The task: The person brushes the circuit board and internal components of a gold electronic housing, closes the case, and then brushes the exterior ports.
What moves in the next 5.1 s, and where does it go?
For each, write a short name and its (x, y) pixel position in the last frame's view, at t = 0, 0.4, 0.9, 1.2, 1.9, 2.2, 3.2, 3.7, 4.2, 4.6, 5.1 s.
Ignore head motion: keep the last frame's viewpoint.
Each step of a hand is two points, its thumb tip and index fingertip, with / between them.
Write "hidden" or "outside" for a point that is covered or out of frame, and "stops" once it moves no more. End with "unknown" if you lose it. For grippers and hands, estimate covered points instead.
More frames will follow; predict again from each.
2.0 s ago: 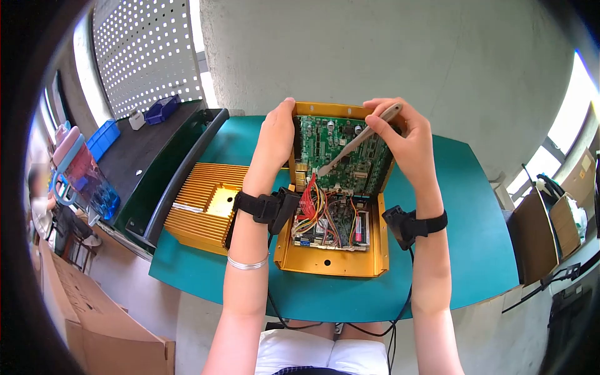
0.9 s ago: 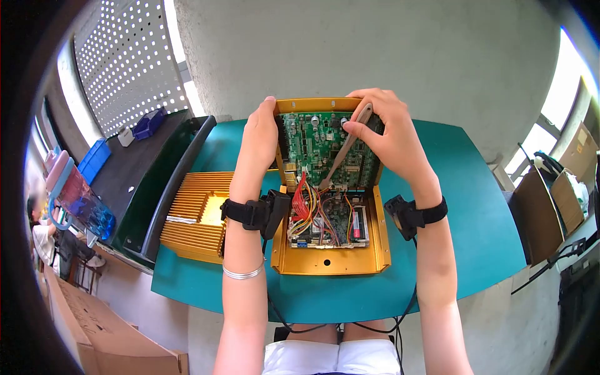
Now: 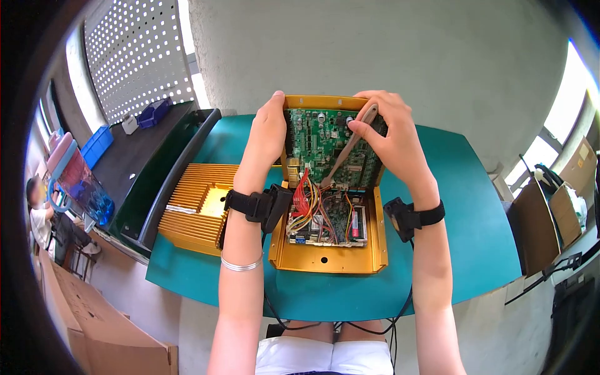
gray toothbrush: (350, 146) (351, 143) (347, 146) (366, 145) (398, 145) (409, 138) (359, 165) (370, 168) (365, 165) (370, 168) (372, 166)
right hand: (353, 123)/(363, 118) (353, 123)/(362, 116) (349, 127)/(358, 120) (367, 126)/(375, 117) (399, 126)/(411, 122) (407, 118)/(421, 121) (355, 157)/(363, 151) (365, 154)/(372, 150) (359, 150)/(368, 145) (366, 152)/(373, 150) (366, 153)/(376, 147)

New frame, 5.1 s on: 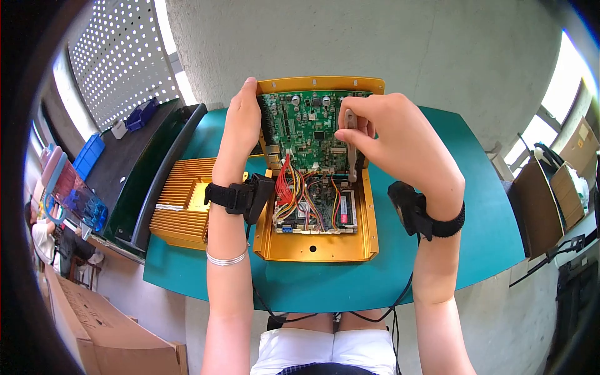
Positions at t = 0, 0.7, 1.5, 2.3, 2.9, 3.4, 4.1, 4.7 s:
gray toothbrush: (352, 146) (332, 141) (349, 188) (358, 183) (371, 154) (368, 156) (377, 176) (367, 203)
right hand: (343, 133)/(355, 126) (333, 124)/(343, 121) (360, 170)/(361, 170) (379, 159)/(384, 157) (399, 133)/(403, 144) (396, 135)/(403, 148) (407, 153)/(411, 162) (377, 177)/(376, 174)

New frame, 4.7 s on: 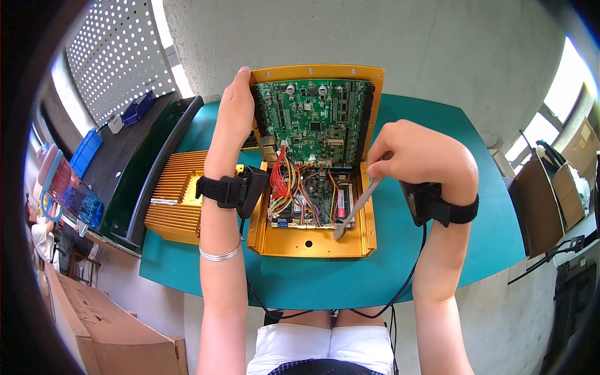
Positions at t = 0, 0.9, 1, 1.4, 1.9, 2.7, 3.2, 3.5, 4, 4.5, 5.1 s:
gray toothbrush: (365, 197) (317, 143) (316, 146) (314, 178) (298, 187) (330, 140) (303, 188) (315, 185) (346, 142) (325, 154) (347, 142)
right hand: (375, 170)/(374, 167) (348, 126)/(352, 127) (348, 127)/(350, 130) (337, 153)/(339, 154) (314, 168)/(316, 167) (359, 120)/(365, 124) (321, 162)/(323, 164) (343, 153)/(350, 159) (368, 119)/(379, 127) (335, 136)/(345, 140) (367, 119)/(374, 122)

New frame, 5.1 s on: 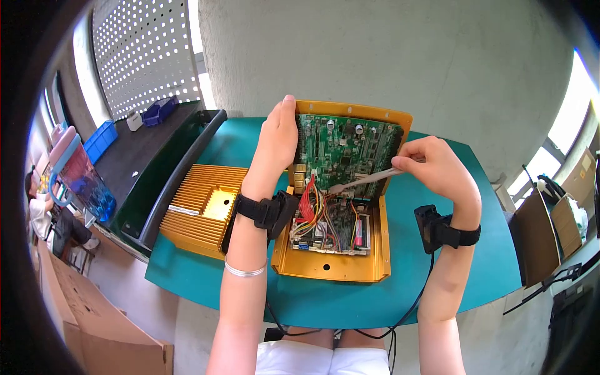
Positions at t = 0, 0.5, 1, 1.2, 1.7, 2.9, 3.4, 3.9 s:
gray toothbrush: (373, 177) (354, 189) (369, 186) (370, 204) (362, 219) (363, 205) (363, 206) (361, 218)
right hand: (394, 159)/(398, 161) (366, 175)/(371, 177) (390, 172)/(395, 174) (393, 183)/(397, 185) (379, 200)/(378, 200) (399, 188)/(414, 209) (393, 205)/(401, 218) (389, 219)/(394, 233)

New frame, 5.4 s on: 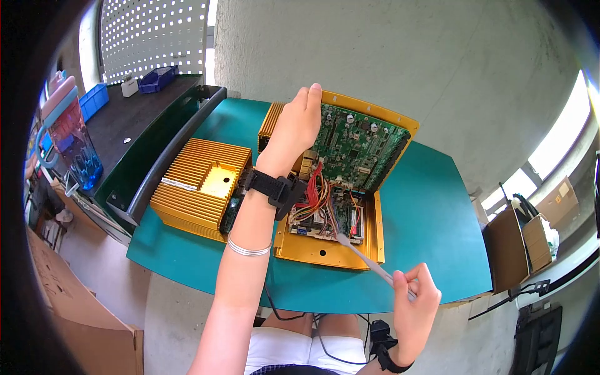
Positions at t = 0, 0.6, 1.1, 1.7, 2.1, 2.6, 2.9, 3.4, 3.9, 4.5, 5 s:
gray toothbrush: (374, 266) (368, 219) (363, 240) (369, 261) (361, 255) (351, 241) (354, 249) (352, 249) (355, 257) (348, 269) (316, 248)
right hand: (400, 272)/(407, 287) (392, 227)/(392, 235) (386, 244)/(389, 254) (391, 266)/(396, 276) (387, 264)/(392, 273) (364, 254)/(373, 259) (367, 263)/(377, 271) (366, 265)/(375, 271) (369, 272)/(379, 279) (365, 282)/(374, 286) (329, 267)/(331, 266)

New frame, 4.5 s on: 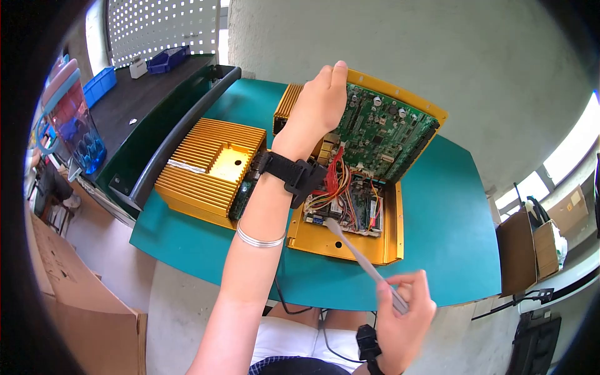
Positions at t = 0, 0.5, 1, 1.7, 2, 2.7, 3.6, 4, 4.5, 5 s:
gray toothbrush: (367, 265) (332, 240) (346, 241) (349, 253) (339, 247) (328, 252) (342, 236) (344, 255) (422, 248) (429, 232)
open gold housing with circuit boards: (359, 172) (356, 171) (355, 171) (356, 171) (356, 171) (356, 171) (358, 170) (359, 170) (364, 172) (375, 176)
left hand: (339, 63)/(336, 81) (341, 64)/(337, 79) (341, 63)/(339, 80) (342, 64)/(338, 77) (340, 63)/(338, 77) (340, 64)/(338, 77) (340, 62)/(339, 81) (340, 62)/(338, 79) (341, 61)/(334, 77) (354, 73)/(353, 71)
right hand: (383, 281)/(393, 286) (345, 261)/(347, 260) (357, 261)/(362, 259) (364, 269)/(368, 269) (350, 263)/(354, 265) (341, 266)/(345, 264) (356, 253)/(353, 244) (361, 283)/(360, 266) (441, 278)/(445, 254) (395, 271)/(418, 259)

